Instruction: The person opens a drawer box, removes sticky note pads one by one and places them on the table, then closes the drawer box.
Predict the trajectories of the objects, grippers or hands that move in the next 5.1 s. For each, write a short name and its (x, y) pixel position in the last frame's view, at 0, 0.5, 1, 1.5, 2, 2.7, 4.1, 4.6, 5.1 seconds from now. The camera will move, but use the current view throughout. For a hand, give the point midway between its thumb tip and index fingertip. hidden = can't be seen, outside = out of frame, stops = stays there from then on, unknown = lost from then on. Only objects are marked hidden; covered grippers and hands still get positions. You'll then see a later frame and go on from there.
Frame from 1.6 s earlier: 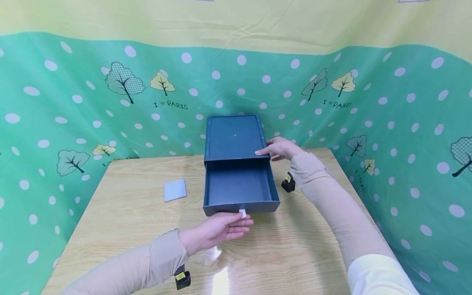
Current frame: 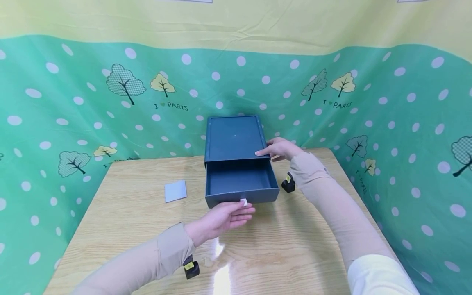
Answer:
dark blue drawer with white pull tab: (241, 186) (241, 184) (240, 182) (240, 179) (239, 177) (239, 175) (238, 171) stops
left hand: (246, 206) (245, 201) (245, 197) (243, 192) (243, 187) (241, 183) (240, 175) (239, 172) (239, 171)

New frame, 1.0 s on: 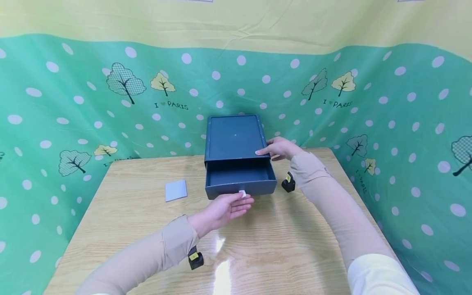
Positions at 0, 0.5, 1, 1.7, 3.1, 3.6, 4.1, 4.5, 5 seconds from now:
dark blue drawer with white pull tab: (240, 181) (240, 179) (239, 176) (239, 174) (238, 171) stops
left hand: (245, 196) (243, 191) (243, 186) (242, 182) (240, 174) stops

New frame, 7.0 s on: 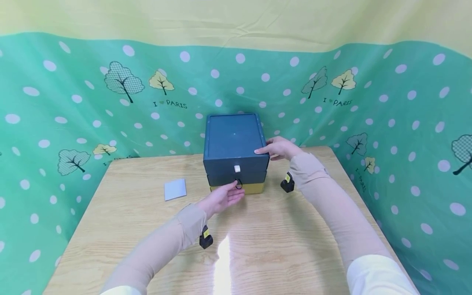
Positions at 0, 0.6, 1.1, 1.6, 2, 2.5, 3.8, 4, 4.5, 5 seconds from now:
dark blue drawer with black cord loop: (237, 179) (239, 178) (240, 178) (240, 178) (241, 178) (239, 179) (240, 184) (240, 185) stops
left hand: (238, 185) (237, 186) (237, 186) (237, 186) (237, 186) (238, 187) (239, 197) (239, 198) (239, 202) (240, 203)

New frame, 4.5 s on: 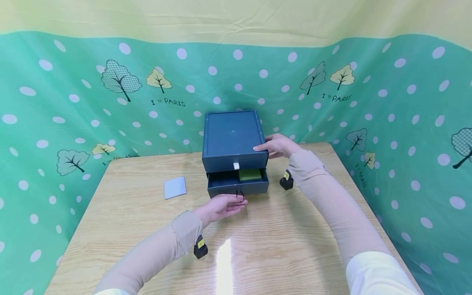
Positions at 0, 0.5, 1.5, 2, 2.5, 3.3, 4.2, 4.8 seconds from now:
dark blue drawer with black cord loop: (237, 184) (238, 184) (238, 187) (239, 189) (239, 193) (240, 196) (240, 199) (240, 200)
left hand: (239, 199) (240, 200) (241, 208) (242, 214) (242, 222) (244, 229) (245, 237) (245, 239)

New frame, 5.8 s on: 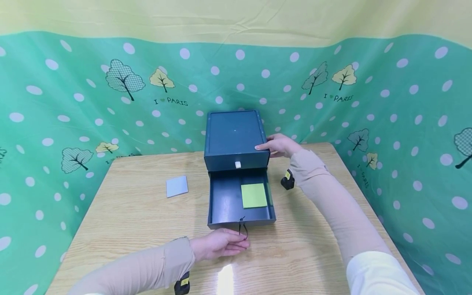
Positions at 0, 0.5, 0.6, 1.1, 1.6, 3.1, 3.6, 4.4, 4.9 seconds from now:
left hand: (244, 241) (243, 243) (243, 243) (244, 250) (245, 246) (246, 224) (249, 199) (247, 183) (249, 180)

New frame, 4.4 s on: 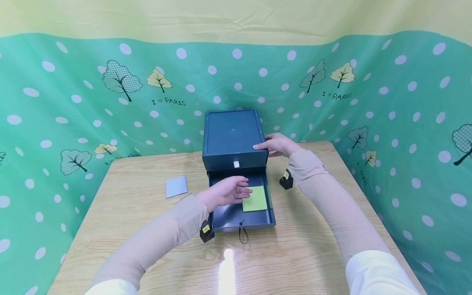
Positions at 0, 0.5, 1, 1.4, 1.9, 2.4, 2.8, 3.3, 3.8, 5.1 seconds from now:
green sticky note pad: (254, 198) (254, 198) (254, 198) (255, 200) (255, 200) (257, 199) (258, 201) (258, 202) (256, 195) (252, 183)
left hand: (245, 183) (248, 180) (246, 184) (247, 184) (246, 186) (247, 193) (249, 197) (248, 198) (245, 192) (239, 181)

